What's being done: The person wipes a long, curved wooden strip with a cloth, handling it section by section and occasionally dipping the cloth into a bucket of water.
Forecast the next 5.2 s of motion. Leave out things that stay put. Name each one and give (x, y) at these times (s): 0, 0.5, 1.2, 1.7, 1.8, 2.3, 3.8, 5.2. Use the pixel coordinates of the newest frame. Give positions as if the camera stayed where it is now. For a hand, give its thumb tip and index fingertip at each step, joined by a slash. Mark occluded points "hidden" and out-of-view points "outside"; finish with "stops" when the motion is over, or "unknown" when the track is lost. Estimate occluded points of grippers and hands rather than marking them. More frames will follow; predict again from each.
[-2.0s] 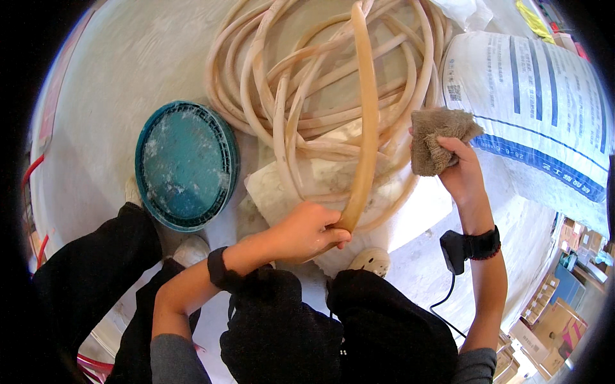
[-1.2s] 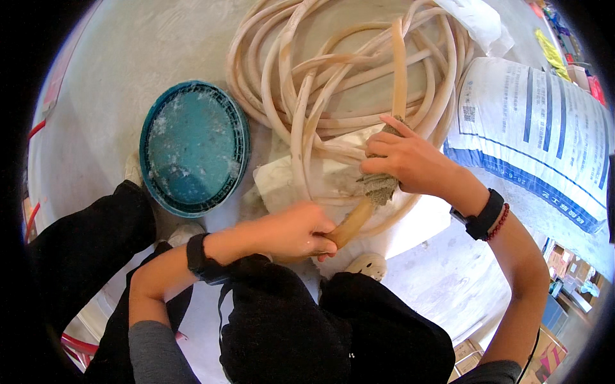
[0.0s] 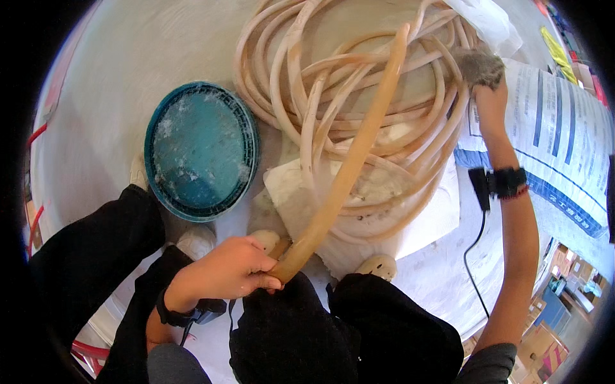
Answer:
long beige rubber hose: (362, 144) (365, 146) (364, 169) (362, 176) (367, 175) (389, 172) (394, 165) (415, 187)
grey-brown cloth: (480, 69) (382, 186) (371, 210) (374, 190) (383, 179) (430, 76) (387, 216) (424, 133)
left hand: (282, 290)/(270, 285) (288, 290)/(280, 283) (301, 292)/(291, 286) (314, 276)/(303, 276) (316, 273)/(305, 273) (325, 275)/(314, 273) (357, 253)/(348, 254) (339, 299)/(335, 286)
right hand: (471, 89)/(472, 66) (393, 199)/(372, 177) (405, 183)/(357, 180) (402, 156)/(358, 153) (403, 155)/(365, 140) (450, 67)/(427, 59) (386, 229)/(369, 188) (418, 111)/(413, 113)

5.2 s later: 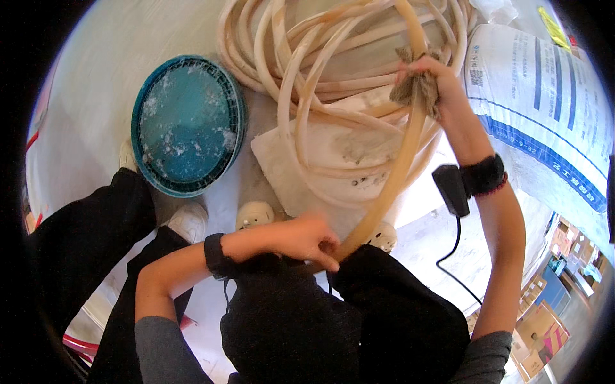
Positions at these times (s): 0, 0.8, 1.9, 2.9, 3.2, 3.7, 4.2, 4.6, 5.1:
long beige rubber hose: (411, 142) (443, 137) (603, 169) hidden hidden hidden hidden hidden hidden
grey-brown cloth: (417, 86) (450, 91) (597, 236) hidden hidden hidden hidden hidden hidden
left hand: (334, 269)/(330, 256) (420, 173)/(415, 146) (523, 331)/(527, 262) unknown
right hand: (409, 64)/(404, 67) (448, 85)/(440, 66) (594, 253)/(590, 195) unknown

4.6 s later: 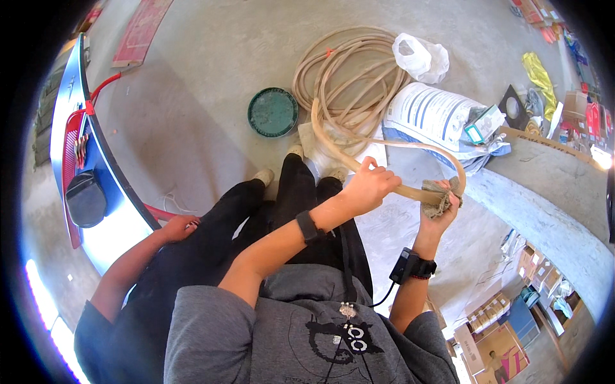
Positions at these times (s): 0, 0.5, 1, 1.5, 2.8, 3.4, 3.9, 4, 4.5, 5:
long beige rubber hose: (412, 193) (391, 194) (385, 184) (386, 179) (392, 227) (399, 240) (400, 225) (399, 224) (390, 228) (390, 232)
grey-brown cloth: (438, 199) (417, 194) (410, 180) (416, 152) (462, 198) (458, 205) (433, 177) (430, 168) (419, 147) (411, 159)
left hand: (384, 188)/(393, 185) (385, 203)/(386, 188) (378, 192)/(370, 191) (364, 195)/(358, 199) (297, 202)/(304, 197) (346, 253)/(365, 221) (377, 263)/(356, 256) (374, 271)/(349, 263) (346, 319)/(318, 306) (336, 302)/(308, 290)
right hand: (452, 196)/(449, 187) (429, 189)/(426, 179) (404, 177)/(403, 167) (417, 146)/(412, 143) (469, 194)/(462, 161) (465, 210)/(461, 167) (443, 167)/(437, 155) (437, 158)/(431, 150) (415, 148)/(422, 135) (419, 147)/(407, 148)

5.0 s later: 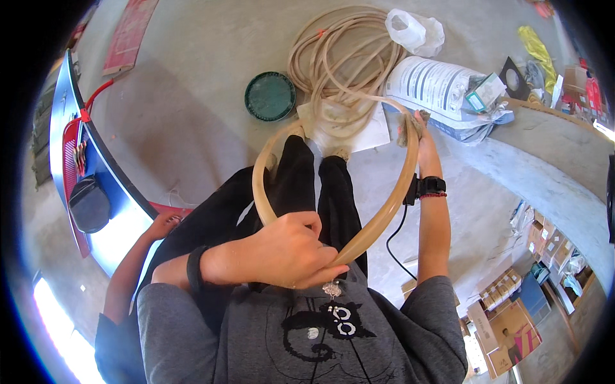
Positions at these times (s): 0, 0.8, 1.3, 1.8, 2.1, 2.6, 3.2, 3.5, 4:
long beige rubber hose: (396, 200) (312, 204) (307, 198) (324, 225) (330, 229) (320, 226) (258, 225) (253, 249) (268, 213)
grey-brown cloth: (411, 127) (333, 211) (320, 211) (328, 211) (329, 201) (335, 173) (331, 153) (357, 130) (382, 150)
left hand: (342, 274)/(311, 264) (305, 225)/(287, 211) (301, 218)/(281, 204) (317, 248)/(289, 233) (336, 278)/(294, 267) (317, 338)/(275, 324) (101, 364)/(108, 363) outside/(128, 376) (127, 339)/(132, 303)
right hand: (418, 113)/(407, 116) (332, 227)/(312, 190) (316, 210)/(313, 192) (325, 211)/(321, 198) (326, 203)/(322, 191) (334, 177)/(332, 164) (325, 168)/(325, 141) (349, 136)/(354, 116) (423, 137)/(378, 129)

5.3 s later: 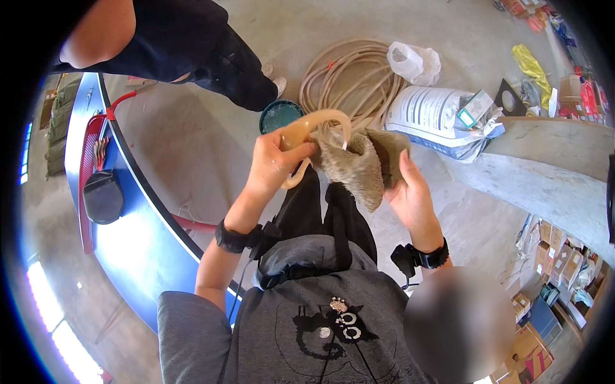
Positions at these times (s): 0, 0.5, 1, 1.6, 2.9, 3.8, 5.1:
long beige rubber hose: (312, 120) (314, 122) (332, 138) (338, 172) (333, 207) (308, 201) (311, 212)
grey-brown cloth: (360, 163) (398, 161) (359, 164) (345, 186) (347, 184) (363, 137) (324, 157)
left hand: (312, 146)/(310, 141) (307, 146)/(304, 142) (324, 163)/(318, 154) (325, 197)/(317, 182) (328, 223)/(313, 220) (258, 273)/(248, 263) (273, 265)/(259, 256)
right hand: (409, 153)/(383, 141) (420, 155)/(411, 146) (384, 164)/(365, 154) (358, 184)/(343, 175) (356, 180)/(347, 175) (381, 137)/(374, 125) (342, 165)/(333, 166)

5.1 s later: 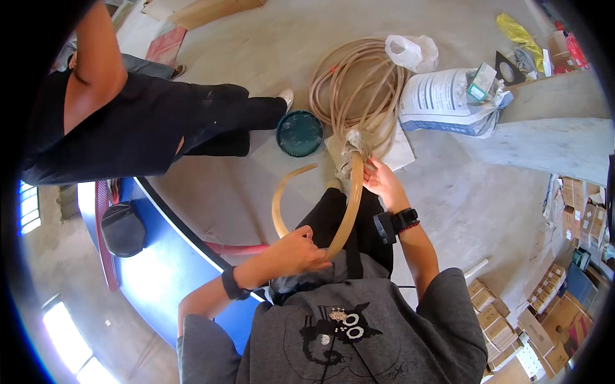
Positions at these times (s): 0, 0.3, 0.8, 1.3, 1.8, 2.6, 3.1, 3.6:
long beige rubber hose: (353, 206) (343, 212) (322, 213) (332, 204) (330, 210) (356, 188) (348, 189) (323, 204)
grey-brown cloth: (353, 152) (345, 156) (353, 150) (392, 133) (359, 159) (369, 159) (372, 141) (387, 110)
left hand: (325, 267)/(308, 260) (313, 265)/(297, 257) (286, 264)/(271, 260) (248, 250)/(241, 245) (279, 212)/(283, 199) (371, 198)/(352, 198) (337, 219)/(326, 219) (268, 274)/(259, 276)
right hand: (372, 156)/(363, 159) (359, 157)/(344, 165) (362, 142)/(352, 145) (397, 126)/(386, 129) (367, 154)/(350, 151) (381, 152)/(359, 153) (376, 137)/(370, 139) (391, 105)/(385, 107)

